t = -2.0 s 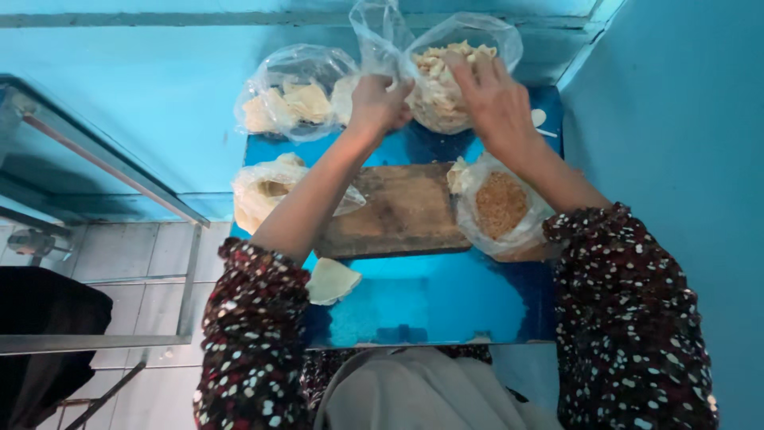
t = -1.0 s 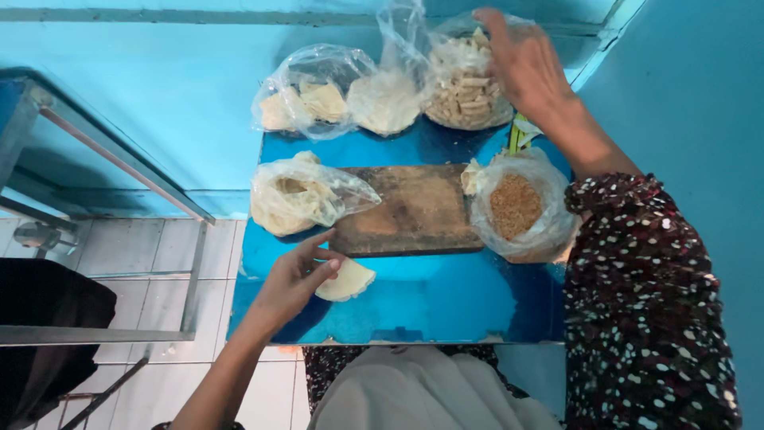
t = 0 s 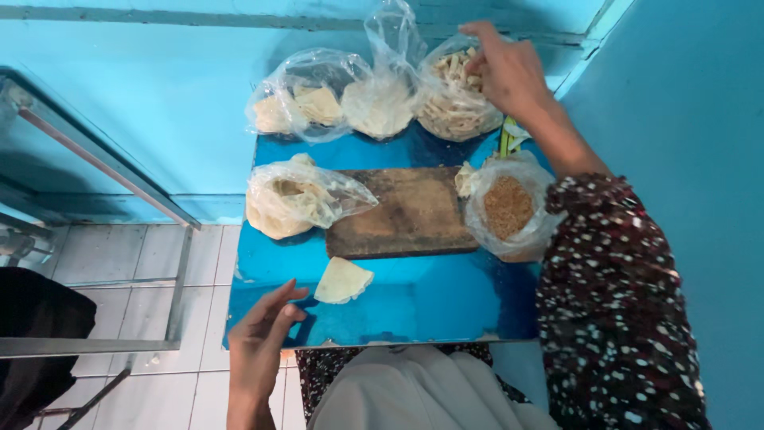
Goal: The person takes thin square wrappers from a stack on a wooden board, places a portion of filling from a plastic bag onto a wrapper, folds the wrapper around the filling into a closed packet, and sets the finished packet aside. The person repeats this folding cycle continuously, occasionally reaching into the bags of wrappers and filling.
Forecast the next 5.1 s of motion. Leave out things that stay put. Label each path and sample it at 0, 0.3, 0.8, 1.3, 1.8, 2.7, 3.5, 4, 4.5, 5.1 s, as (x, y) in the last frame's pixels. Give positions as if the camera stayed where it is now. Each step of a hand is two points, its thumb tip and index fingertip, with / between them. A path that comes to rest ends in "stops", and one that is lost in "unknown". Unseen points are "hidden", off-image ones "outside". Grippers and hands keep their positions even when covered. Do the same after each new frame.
left hand: (290, 309)/(291, 282) (262, 319)/(260, 296) (258, 321)/(258, 300) (252, 329)/(252, 308) (271, 333)/(269, 308) (397, 338)/(319, 297) (418, 258)/(419, 245) (416, 257)/(423, 246) (394, 248)/(396, 225) (282, 272)/(275, 264)
right hand: (490, 67)/(475, 15) (493, 47)/(475, 6) (496, 48)/(483, 12) (487, 59)/(502, 4) (495, 60)/(498, 13) (490, 59)/(496, 32) (452, 244)/(457, 186) (447, 251)/(478, 203) (443, 238)/(476, 169) (407, 165)/(407, 139)

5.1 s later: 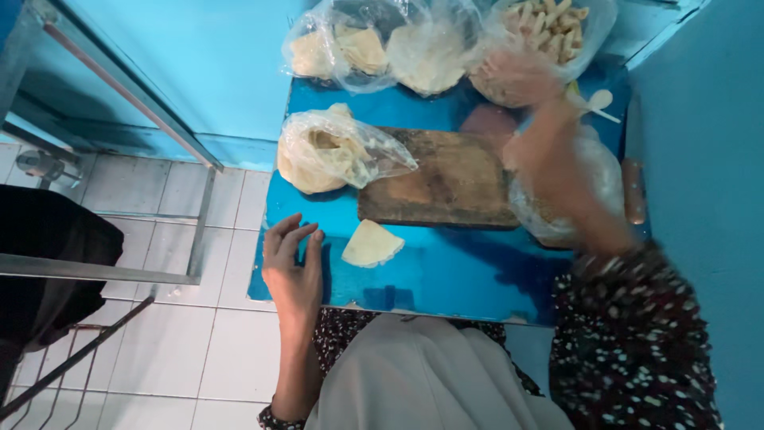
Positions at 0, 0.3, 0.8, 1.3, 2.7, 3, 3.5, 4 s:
thin pale wrapper stack: (371, 245) (364, 238) (517, 148) (497, 165) (411, 220) (431, 227) (427, 237) (392, 224)
left hand: (318, 233)/(312, 224) (322, 236)/(316, 226) (328, 243)/(326, 231) (415, 218)/(421, 192) (364, 219)/(414, 198) (393, 238)/(398, 193) (403, 249)/(399, 219) (344, 225)/(380, 202)
right hand: (472, 130)/(480, 100) (369, 257)/(331, 249) (511, 165)/(509, 108) (512, 168)/(516, 115) (433, 245)/(442, 191) (444, 226)/(445, 169) (448, 216)/(436, 171) (433, 220)/(441, 180)

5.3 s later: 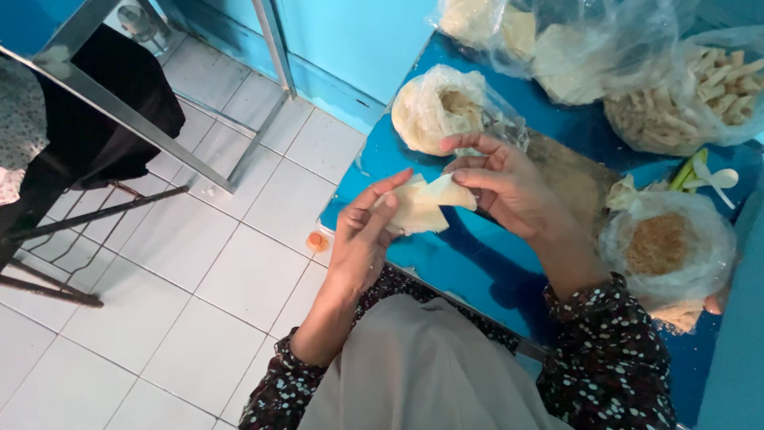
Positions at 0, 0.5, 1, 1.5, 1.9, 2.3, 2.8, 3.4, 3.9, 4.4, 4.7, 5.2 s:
thin pale wrapper stack: (412, 210) (414, 223) (422, 210) (457, 200) (476, 208) (478, 211) (469, 215) (446, 220) (458, 214) (511, 210) (526, 208) (518, 215)
thin pale wrapper sheet: (451, 191) (449, 195) (490, 181) (528, 169) stops
thin pale wrapper sheet: hidden hidden hidden hidden hidden hidden hidden (559, 172) (510, 190) stops
left hand: (397, 202)/(406, 172) (411, 219)/(419, 188) (415, 209)/(411, 169) (422, 175)/(459, 164) (472, 211)/(462, 169) (472, 214)/(456, 168) (483, 231)/(461, 176) (448, 217)/(442, 172) (460, 207)/(456, 166) (518, 206)/(524, 154) (524, 206)/(548, 154) (525, 214)/(536, 192)
right hand: (461, 177)/(448, 145) (470, 182)/(456, 150) (532, 164)/(536, 152) (547, 177)/(564, 144) (499, 207)/(505, 188) (502, 211)/(506, 188) (488, 228)/(492, 210) (581, 167)/(598, 146) (541, 189)/(552, 161) (535, 212)/(539, 171) (541, 210)/(548, 174) (569, 159)/(591, 119)

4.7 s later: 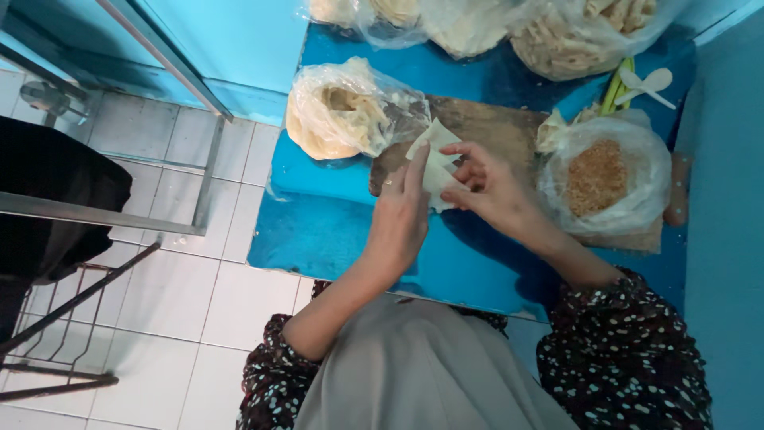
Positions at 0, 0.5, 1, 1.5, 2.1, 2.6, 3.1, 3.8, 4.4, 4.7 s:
plastic bag of pale paste: (338, 111) (338, 111) (342, 109) (333, 106) (325, 102) stops
left hand: (423, 197)/(422, 141) (427, 205)/(430, 179) (431, 200)/(441, 166) (370, 222)/(369, 201) (314, 198)/(301, 174) (323, 189)/(279, 152) (261, 190)/(283, 158) (246, 199)/(287, 166) (303, 214)/(299, 180) (404, 208)/(410, 188)
right hand: (444, 195)/(441, 154) (449, 137)/(453, 89) (449, 116)/(451, 68) (326, 75)/(311, 30) (395, 138)/(353, 121) (379, 173)/(338, 156) (329, 205)/(303, 173) (370, 178)/(329, 145) (430, 189)/(396, 183) (475, 182)/(447, 156)

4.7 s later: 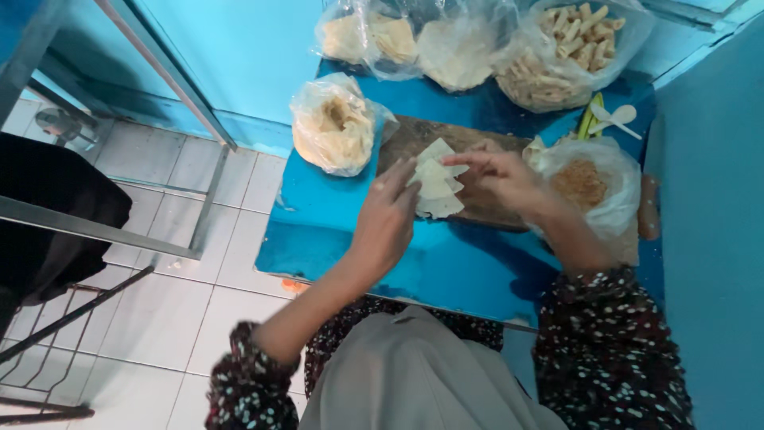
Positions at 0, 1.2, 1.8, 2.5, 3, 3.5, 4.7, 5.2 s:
left hand: (408, 205)/(413, 187) (407, 197)/(413, 176) (404, 189)/(406, 175) (404, 189)/(406, 174) (402, 192)/(405, 177) (401, 195)/(403, 182) (431, 182)/(432, 176) (423, 191)/(420, 174)
right hand: (469, 186)/(445, 163) (373, 139)/(349, 135) (464, 151)/(421, 137) (454, 154)/(428, 132) (448, 134)/(440, 119) (400, 125)/(361, 136) (571, 191)/(578, 163) (543, 175)/(569, 139)

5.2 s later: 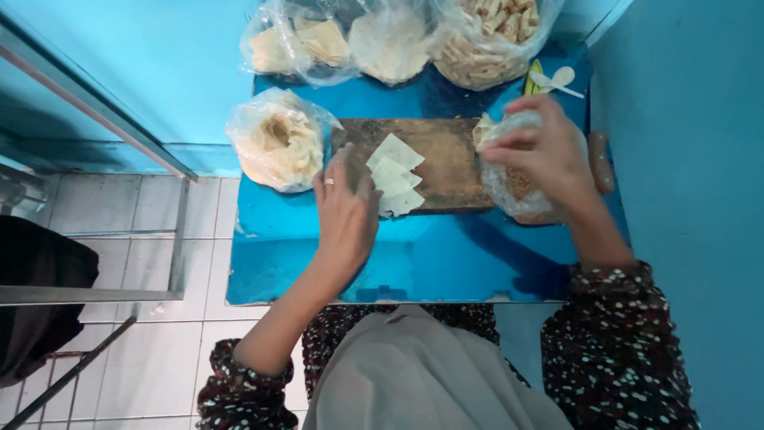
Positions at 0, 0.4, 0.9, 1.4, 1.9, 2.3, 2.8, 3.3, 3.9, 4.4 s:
thin pale wrapper stack: (401, 202) (401, 202) (401, 202) (398, 197) (401, 197) (396, 199) (392, 200) (392, 188) (390, 180) (390, 178)
pinch of brown filling: (482, 153) (379, 199) (392, 196) (392, 196) hidden hidden hidden hidden hidden hidden
left hand: (372, 195)/(366, 179) (359, 207)/(348, 193) (358, 205)/(351, 196) (377, 199)/(374, 196) (382, 207)/(390, 186) (381, 213)/(386, 197) (379, 212)/(382, 199) (385, 193)/(384, 186) (387, 182)/(384, 174) (387, 183)/(382, 171)
right hand: (485, 157)/(503, 117) (375, 202)/(376, 182) (420, 191)/(418, 157) (423, 193)/(421, 160) (422, 198)/(417, 166) (416, 196)/(420, 159) (405, 221)/(399, 195) (397, 189)/(391, 153) (400, 175)/(403, 157) (397, 181)/(397, 161)

